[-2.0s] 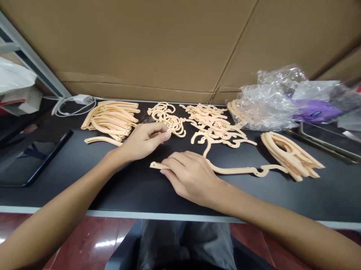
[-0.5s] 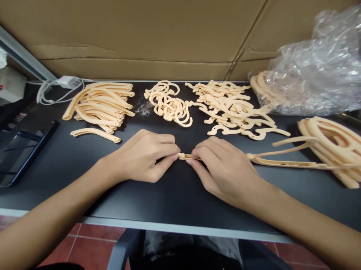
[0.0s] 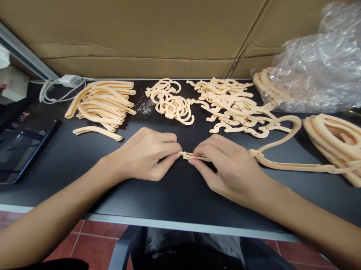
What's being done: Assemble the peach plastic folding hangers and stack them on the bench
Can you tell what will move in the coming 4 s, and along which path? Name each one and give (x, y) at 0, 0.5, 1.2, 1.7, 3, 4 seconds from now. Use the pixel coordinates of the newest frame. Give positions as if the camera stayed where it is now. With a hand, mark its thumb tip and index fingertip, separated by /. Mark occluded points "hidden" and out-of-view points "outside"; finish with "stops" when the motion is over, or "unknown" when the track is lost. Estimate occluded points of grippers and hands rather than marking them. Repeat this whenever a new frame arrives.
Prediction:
peach folding hanger: (257, 154) (252, 151) (253, 152) (255, 149) (253, 147) (254, 153)
peach hanger end piece: (182, 154) (182, 159) (186, 160) (185, 156) (182, 161) (184, 161)
left hand: (177, 154)/(174, 159) (176, 158)/(169, 167) (180, 158)/(175, 166) (178, 156)/(174, 162) (177, 160)/(170, 169) (174, 161)/(166, 171)
right hand: (196, 157)/(196, 163) (194, 159)/(197, 167) (195, 159)/(196, 167) (197, 157)/(198, 163) (194, 161)/(197, 167) (195, 162)/(196, 173)

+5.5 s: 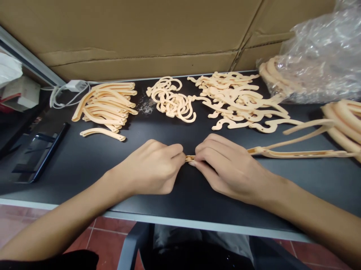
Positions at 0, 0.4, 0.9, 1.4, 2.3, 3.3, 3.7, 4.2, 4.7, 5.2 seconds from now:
peach folding hanger: (259, 151) (259, 148) (258, 156) (250, 158) (241, 159) (203, 153) (204, 154) (207, 160) (206, 160) (207, 182)
peach hanger end piece: (187, 158) (187, 159) (168, 155) (164, 165) (153, 161) (133, 190) (131, 189) (134, 196) (130, 194) (136, 174)
left hand: (178, 160)/(171, 170) (180, 160)/(177, 169) (175, 159)/(178, 153) (166, 168)/(166, 165) (155, 163)/(158, 159) (135, 188)/(133, 193) (136, 188)/(133, 191) (136, 195)/(135, 197) (133, 195)/(132, 194) (148, 198)/(141, 191)
right hand: (196, 158)/(198, 170) (198, 159)/(201, 171) (189, 157)/(192, 166) (183, 166)/(186, 170) (270, 163)/(259, 158) (286, 190)/(283, 179) (289, 191)/(289, 181) (288, 194)/(291, 191) (294, 198)/(292, 197) (275, 203)/(291, 193)

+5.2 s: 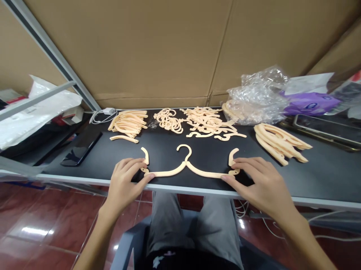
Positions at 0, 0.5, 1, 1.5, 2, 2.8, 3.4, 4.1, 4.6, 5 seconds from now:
peach folding hanger: (186, 163) (183, 167) (184, 166) (185, 164) (184, 166) (203, 184) (212, 167) (277, 134) stops
peach hanger end piece: (146, 157) (156, 170) (155, 166) (157, 166) (157, 158) hidden hidden hidden hidden hidden
stack of folded peach hangers: (280, 143) (280, 143) (280, 143) (280, 143) (280, 143) (280, 143) (280, 143) (280, 143) (274, 146) (274, 146)
left hand: (151, 172)/(147, 169) (149, 174)/(158, 167) (149, 170)/(158, 168) (151, 169)/(157, 166) (156, 164)/(163, 161) (201, 204)/(209, 171) (201, 176)/(216, 154) (205, 161)/(209, 147) (206, 164)/(210, 149) (206, 166)/(210, 152)
right hand: (224, 175)/(232, 169) (228, 176)/(223, 162) (222, 174)/(228, 158) (220, 172)/(214, 173) (221, 172)/(213, 171) (222, 172)/(216, 159) (218, 181)/(218, 160) (278, 142)/(286, 139) (277, 146)/(291, 143) (274, 148)/(290, 145)

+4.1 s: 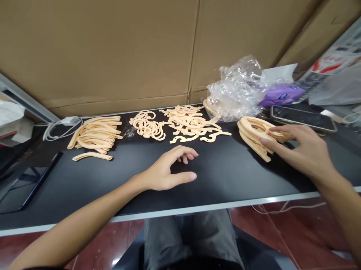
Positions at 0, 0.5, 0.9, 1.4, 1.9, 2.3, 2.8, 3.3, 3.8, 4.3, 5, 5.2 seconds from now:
peach hanger hook: hidden hidden hidden hidden hidden hidden hidden hidden (159, 133) (159, 131) (163, 138) (163, 141)
left hand: (196, 177)/(197, 158) (197, 180)/(198, 160) (197, 183)/(199, 163) (197, 184)/(199, 164) (195, 183)/(198, 165) (173, 147)/(175, 145) (160, 142)/(166, 139) (106, 162)/(107, 153) (154, 140)/(160, 139) (154, 133)/(157, 132) (166, 136)/(160, 129) (169, 139)/(162, 131)
right hand: (264, 140)/(268, 134) (263, 144)/(274, 137) (260, 145)/(273, 140) (259, 147)/(272, 139) (260, 149)/(267, 140) (245, 139)/(253, 127) (179, 161)/(179, 162) (191, 138)/(189, 139) (189, 141)/(187, 144) (187, 144)/(185, 144) stops

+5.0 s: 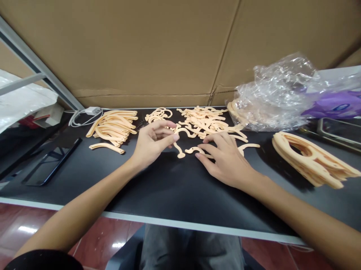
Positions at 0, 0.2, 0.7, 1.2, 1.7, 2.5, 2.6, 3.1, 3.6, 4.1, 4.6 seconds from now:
peach hanger hook: (178, 140) (177, 143) (168, 123) (151, 113) (161, 131) (176, 139) (175, 139) (176, 140) (177, 137) (176, 137) (179, 131)
peach curved hanger arm: (107, 146) (107, 146) (107, 146) (117, 155) (170, 171) (213, 167) (212, 167) (208, 158) (209, 157) (216, 166) (216, 170)
left hand: (182, 138)/(176, 129) (184, 141)/(178, 131) (170, 126)/(164, 117) (149, 113)/(143, 108) (168, 126)/(163, 120) (179, 138)/(177, 130) (179, 138)/(176, 130) (180, 137)/(176, 132) (191, 155)/(193, 150) (189, 143)/(187, 141) (191, 149)/(187, 145)
right hand: (200, 153)/(198, 151) (201, 152)/(198, 149) (168, 175)/(164, 169) (130, 179)/(135, 169) (174, 170)/(177, 173) (196, 159)/(199, 170) (195, 159)/(200, 170) (186, 156)/(192, 164) (188, 154)/(196, 163) (195, 143)/(194, 152) (192, 151)/(189, 161)

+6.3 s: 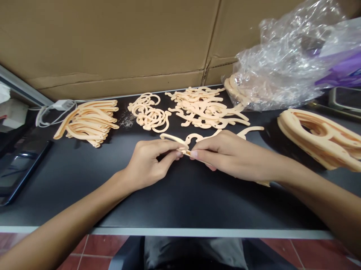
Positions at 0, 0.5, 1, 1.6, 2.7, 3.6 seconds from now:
peach hanger hook: (175, 140) (173, 142) (172, 145) (180, 150) (189, 141) (151, 92)
peach curved hanger arm: (226, 170) (226, 168) (191, 156) (193, 164) (216, 173) (192, 134)
left hand: (180, 152)/(185, 151) (178, 150)/(183, 149) (174, 154)/(184, 158) (176, 161)/(193, 163) (181, 161)/(193, 164) (164, 125)/(163, 128)
right hand: (192, 154)/(210, 169) (194, 153)/(209, 167) (197, 156)/(204, 167) (199, 162)/(211, 175) (193, 162)/(219, 175) (199, 132)/(201, 141)

